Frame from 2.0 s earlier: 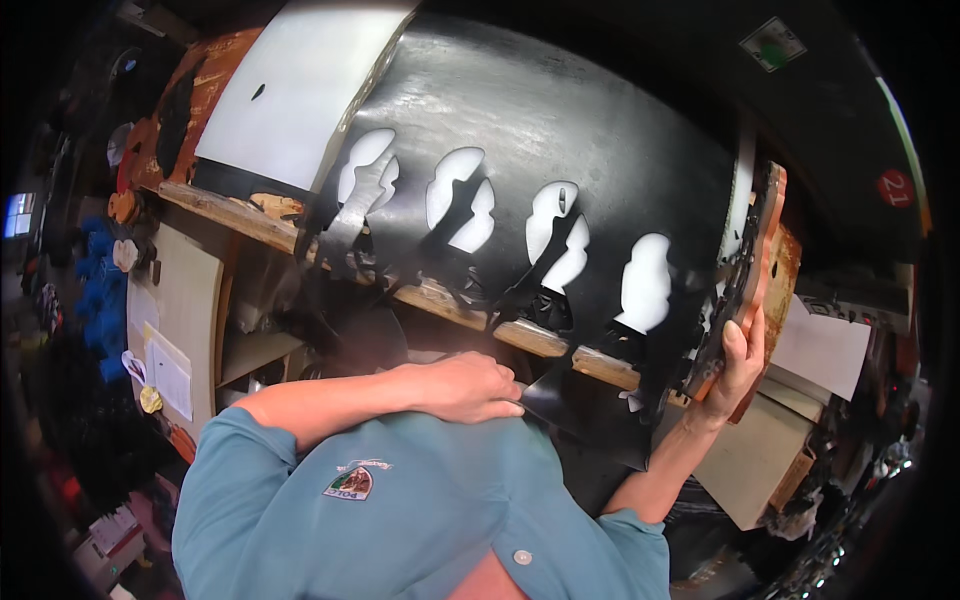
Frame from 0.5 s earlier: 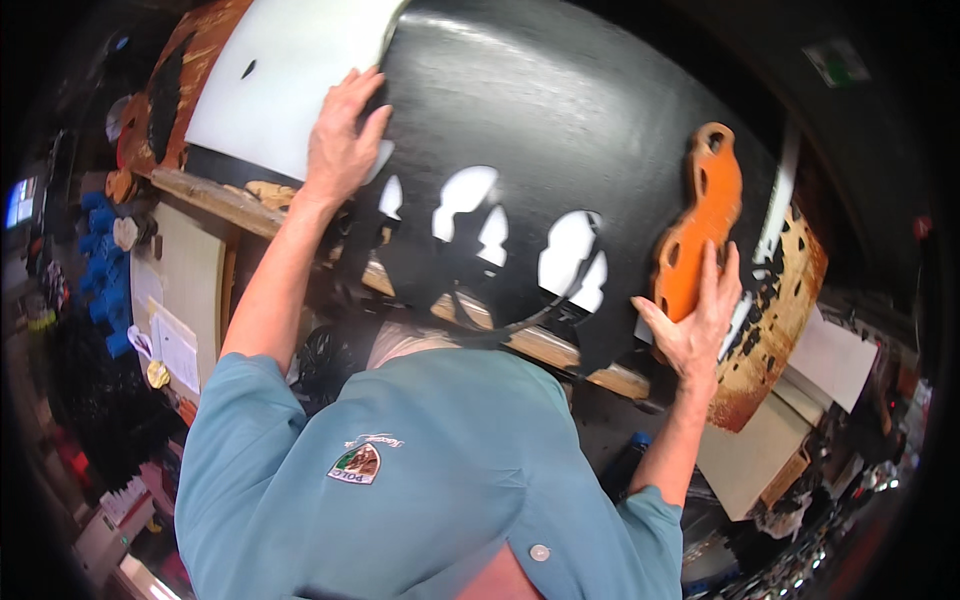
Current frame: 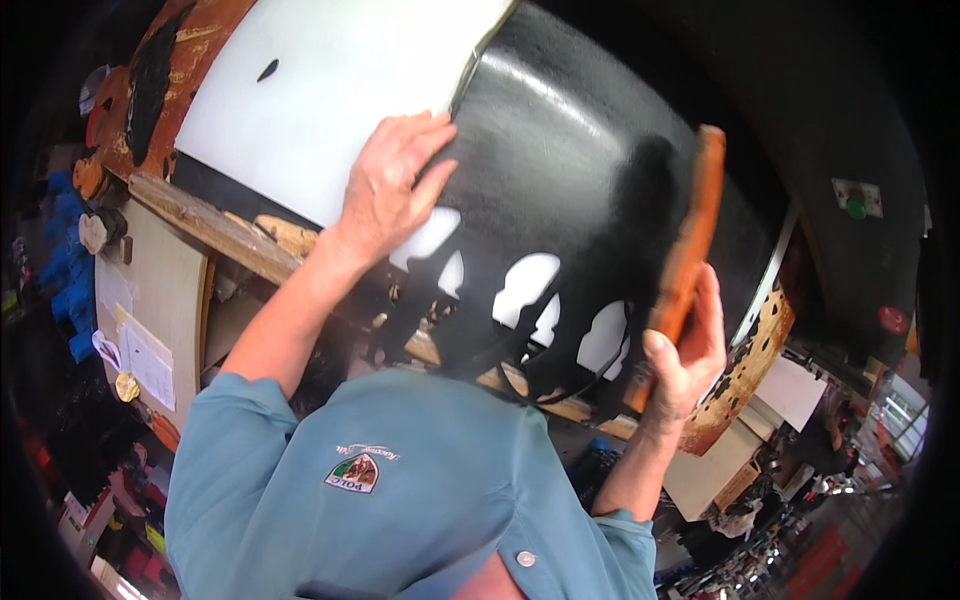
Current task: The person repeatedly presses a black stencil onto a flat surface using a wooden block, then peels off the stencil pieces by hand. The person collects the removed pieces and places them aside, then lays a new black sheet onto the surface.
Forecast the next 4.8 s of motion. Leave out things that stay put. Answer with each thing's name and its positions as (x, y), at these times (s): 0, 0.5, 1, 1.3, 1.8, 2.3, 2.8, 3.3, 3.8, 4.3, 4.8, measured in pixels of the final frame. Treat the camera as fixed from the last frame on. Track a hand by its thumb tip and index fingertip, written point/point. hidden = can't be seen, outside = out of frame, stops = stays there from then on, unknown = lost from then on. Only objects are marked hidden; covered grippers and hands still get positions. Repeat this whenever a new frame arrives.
orange wooden cutting die: (682, 262) (542, 89) (530, 119) (528, 121) (517, 130) (469, 138) (469, 138) (469, 138) (469, 138) (513, 47) (564, 46)
large black sheet: (578, 202) (578, 202) (578, 202) (578, 202) (578, 202) (571, 281) (564, 249) (553, 241) (567, 201) (560, 140) (560, 140)
white cutting board on sliding wooden tray: (330, 97) (330, 97) (330, 97) (330, 97) (330, 97) (274, 114) (253, 118) (260, 115) (284, 66) (329, 48) (329, 48)
left hand: (445, 164)/(454, 125) (446, 171)/(460, 124) (453, 158)/(481, 110) (442, 155)/(484, 113) (427, 166)/(465, 127) (432, 265)/(420, 266) (471, 194)/(447, 206) (475, 192)/(451, 199) (486, 223)/(465, 220) (438, 107)/(449, 77) (512, 118)/(500, 81)
right hand: (649, 332)/(703, 269) (485, 169)/(547, 109) (529, 170)/(586, 127) (542, 160)/(580, 130) (540, 165)/(580, 131) (646, 297)/(638, 292) (676, 293)/(671, 299) (639, 277)/(641, 285) (694, 281)/(684, 283) (469, 120)/(556, 60) (560, 102)/(598, 73)

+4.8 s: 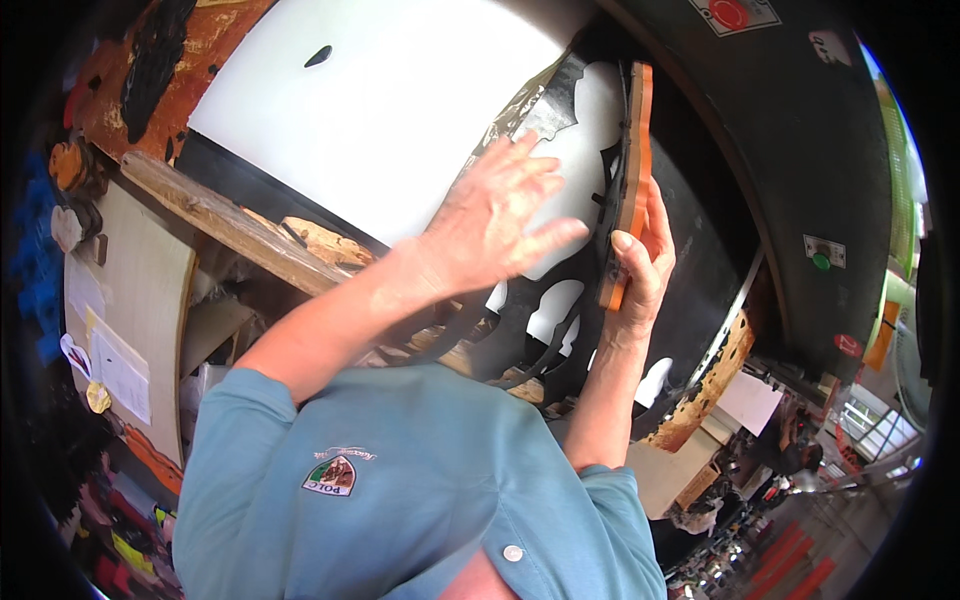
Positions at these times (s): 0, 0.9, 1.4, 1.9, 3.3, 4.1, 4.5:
orange wooden cutting die: (633, 180) (682, 233) (648, 231) (637, 243) hidden hidden hidden
large black sheet: (593, 262) (593, 262) (593, 262) (593, 262) (581, 328) (571, 329) (573, 317)
white cutting board on sliding wooden tray: (367, 105) (367, 105) (367, 105) (367, 105) (302, 162) (277, 265) (324, 247)
black openwork cut piece: (615, 180) (525, 182) stops
left hand: (566, 233)/(554, 183) (504, 232)/(505, 216) (519, 226)/(532, 176) (497, 247)/(512, 222) (496, 279)/(482, 284) (540, 307)/(528, 310) (533, 316)/(523, 320)
right hand: (618, 236)/(639, 181) (667, 281)/(679, 222) (607, 251)/(659, 229) (670, 275)/(673, 266) (738, 408)/(735, 399) (645, 353)/(648, 352) (639, 363)/(642, 359)

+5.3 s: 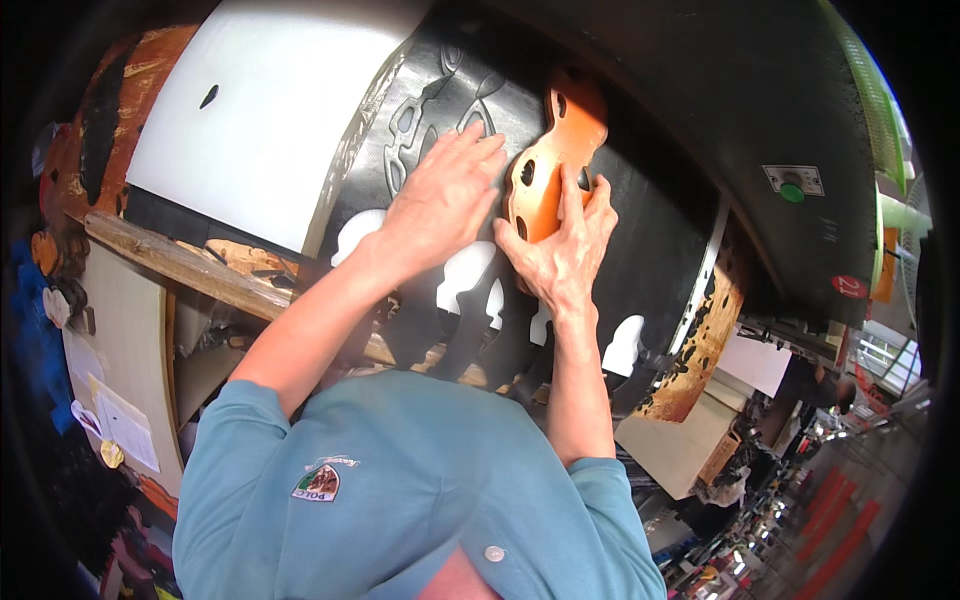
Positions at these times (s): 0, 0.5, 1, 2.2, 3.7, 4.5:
orange wooden cutting die: (558, 165) (601, 185) (586, 182) (672, 250) (617, 224) (612, 240)
large black sheet: (510, 210) (510, 210) (510, 210) (510, 210) (510, 210) (509, 242)
white cutting board on sliding wooden tray: (262, 120) (262, 120) (262, 120) (262, 120) (262, 120) (235, 157)
black openwork cut piece: hidden (586, 193) (566, 194) (532, 187) stops
left hand: (492, 198)/(507, 159) (573, 260)/(553, 213) (563, 263)/(569, 255) (587, 294)/(609, 274) (494, 306)/(509, 297) (459, 322)/(450, 329)
right hand: (502, 228)/(565, 167) (592, 238)/(616, 179) (578, 231)/(604, 177) (665, 316)/(676, 250) (576, 278)/(636, 247) (606, 295)/(654, 268)

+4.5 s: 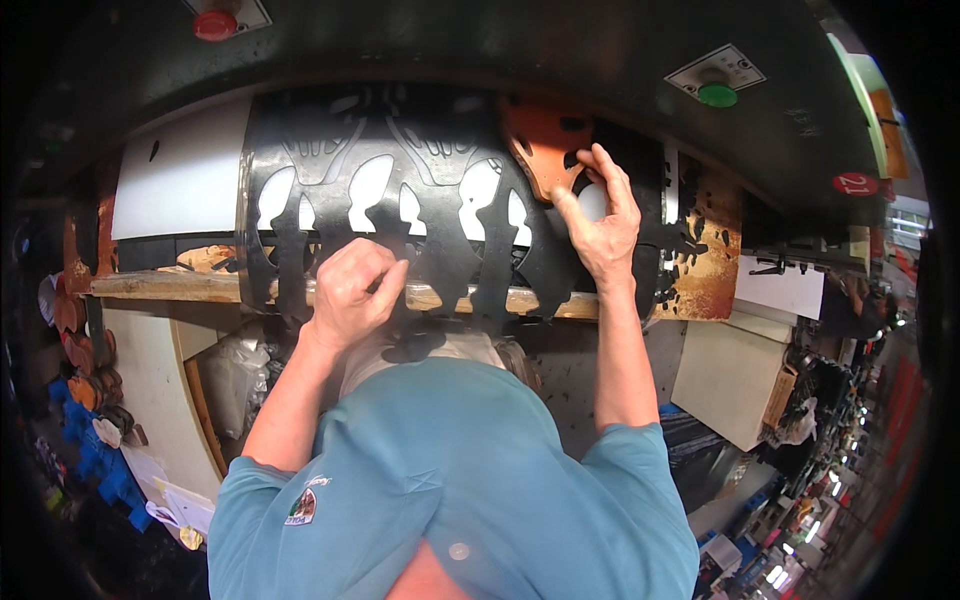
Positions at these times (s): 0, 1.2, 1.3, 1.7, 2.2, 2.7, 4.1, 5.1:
orange wooden cutting die: (546, 142) hidden hidden (556, 137) (549, 112) (561, 123) (669, 154) (659, 152)
white cutting board on sliding wooden tray: (183, 177) (169, 215) (169, 213) (181, 175) (209, 131) stops
black openwork cut piece: hidden hidden hidden hidden hidden hidden (524, 135) (511, 157)
left hand: (402, 264)/(390, 270) (436, 262)/(418, 259) (440, 266)/(417, 264) (439, 287)/(419, 289) (441, 285)/(430, 282) (487, 212)/(494, 156) (584, 163)/(575, 114) (613, 299)/(615, 283)
right hand: (555, 192)/(594, 144) (566, 242)/(581, 237) (568, 244)/(583, 240) (621, 238)/(624, 237) (522, 177)/(567, 118) (544, 176)/(579, 132) (688, 195)/(667, 163) (658, 182)/(664, 155)

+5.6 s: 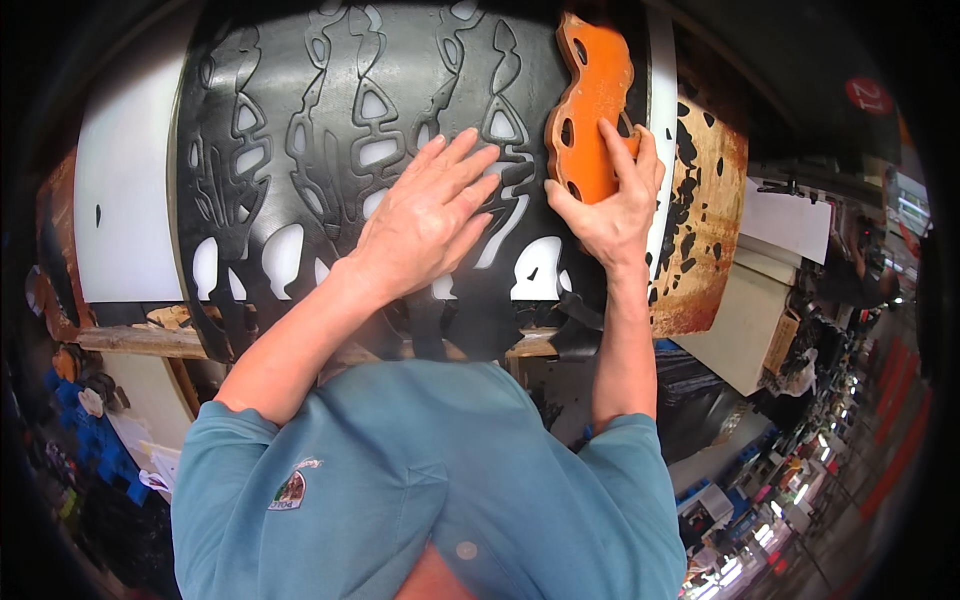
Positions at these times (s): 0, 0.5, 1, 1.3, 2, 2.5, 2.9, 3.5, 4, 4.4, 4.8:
orange wooden cutting die: (591, 112) (586, 101) (588, 119) (592, 158) (592, 158) (592, 158) (592, 158) (610, 114) (652, 139) (662, 137) (686, 146)
large black sheet: (413, 172) (413, 172) (413, 182) (396, 174) (454, 197) (436, 184) (415, 175) (406, 169) stops
white cutting board on sliding wooden tray: (127, 187) (127, 187) (123, 209) (122, 244) (130, 298) (126, 289) (120, 259) (126, 193) stops
black openwork cut piece: hidden hidden hidden hidden hidden hidden hidden hidden hidden (640, 152) (616, 164)
left hand: (474, 220)/(494, 176) (485, 206)/(498, 171) (430, 327)/(423, 327) (437, 301)/(420, 310) (507, 298)/(469, 314) (488, 291)/(463, 302) (490, 315)/(467, 330) (516, 315)/(486, 309) (549, 210)/(554, 148) (667, 252)/(635, 225) (583, 207)/(569, 222)
right hand: (557, 191)/(604, 123) (554, 182)/(601, 114) (546, 178)/(609, 129) (659, 170)/(675, 160) (588, 283)/(589, 282) (587, 277)/(589, 277) (579, 308)/(580, 304) (577, 195)/(644, 131) (647, 191)/(657, 126) (667, 182)/(658, 121) (698, 193)/(673, 133)

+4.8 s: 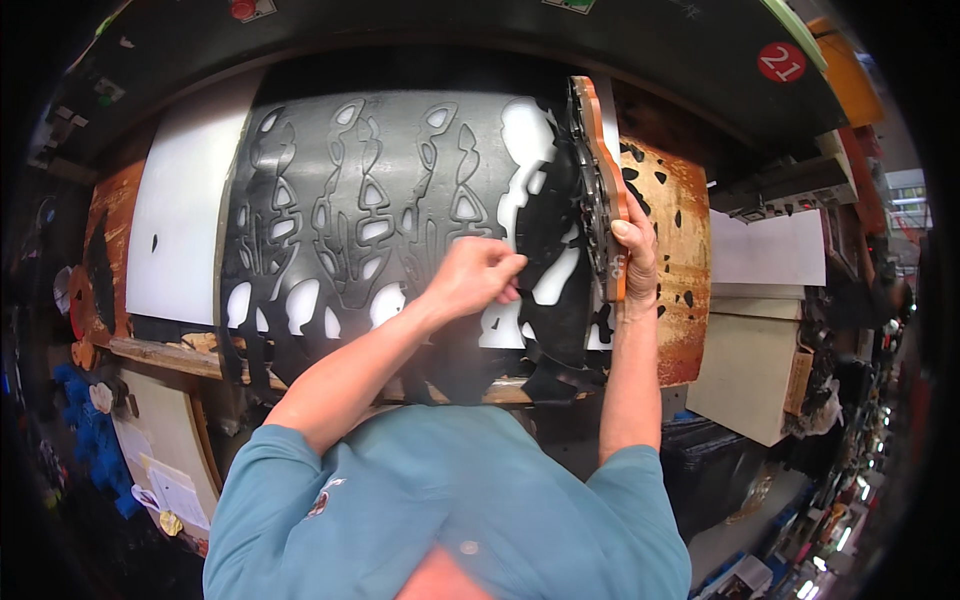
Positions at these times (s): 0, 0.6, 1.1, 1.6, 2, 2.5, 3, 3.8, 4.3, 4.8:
orange wooden cutting die: (600, 187) (674, 208) (630, 232) (601, 241) stops
large black sheet: (413, 232) (413, 232) (413, 232) (413, 232) (413, 232) (413, 232) (413, 232) (377, 229) (340, 249) (309, 242)
black openwork cut piece: (550, 217) (512, 201) (510, 206) (493, 197) (490, 189) (417, 222) (395, 235) (273, 211) (271, 223) (270, 209)
black scrap strip: hidden hidden hidden hidden (510, 181) (642, 141) hidden hidden hidden hidden
left hand: (524, 257)/(517, 273) (493, 260)/(488, 281) (488, 247)/(490, 257) (486, 246)/(496, 256) (473, 236)/(486, 247) (377, 273)/(386, 282) (395, 301)/(406, 292) (246, 265)/(256, 254) (246, 253)/(263, 240) (213, 258)/(197, 237)
right hand: (618, 225)/(601, 182) (722, 262)/(673, 191) (620, 241)/(647, 221) (490, 268)/(497, 225) (493, 231)/(488, 217) (707, 170)/(703, 175) (399, 300)/(372, 253) (285, 258)/(265, 226) (239, 215)/(266, 150) (290, 238)/(298, 206)

